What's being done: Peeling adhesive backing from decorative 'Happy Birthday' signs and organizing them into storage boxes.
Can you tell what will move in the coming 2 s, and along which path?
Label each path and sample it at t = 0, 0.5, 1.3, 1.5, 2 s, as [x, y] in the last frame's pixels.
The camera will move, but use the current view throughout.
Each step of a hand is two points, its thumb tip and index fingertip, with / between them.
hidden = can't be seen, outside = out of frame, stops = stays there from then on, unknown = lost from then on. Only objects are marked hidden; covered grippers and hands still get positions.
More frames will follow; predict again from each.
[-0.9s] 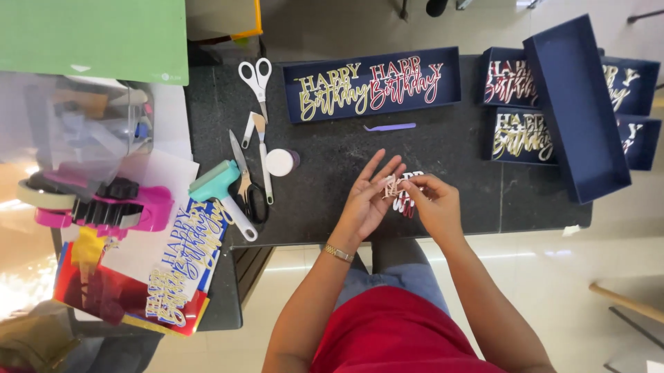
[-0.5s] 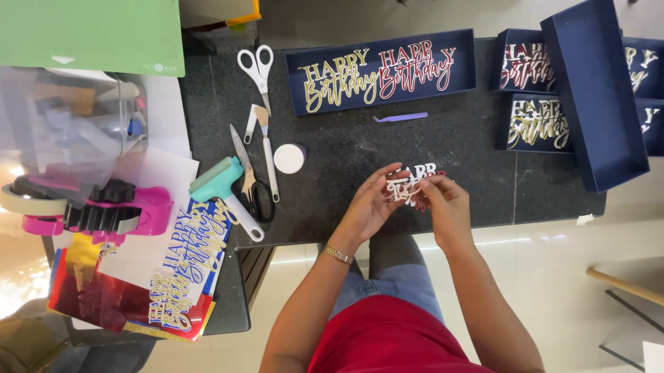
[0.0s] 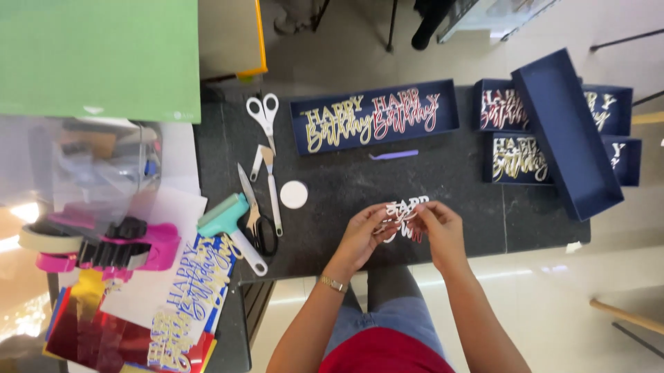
small white and red 'Happy Birthday' cutout: [400, 218] [392, 221] [377, 219] stops
left hand: [382, 212]/[390, 204] [386, 222]/[385, 209] [373, 222]/[373, 215] stops
right hand: [419, 207]/[417, 210] [404, 208]/[402, 212] [391, 216]/[389, 222] [399, 211]/[397, 217] [401, 214]/[397, 218]

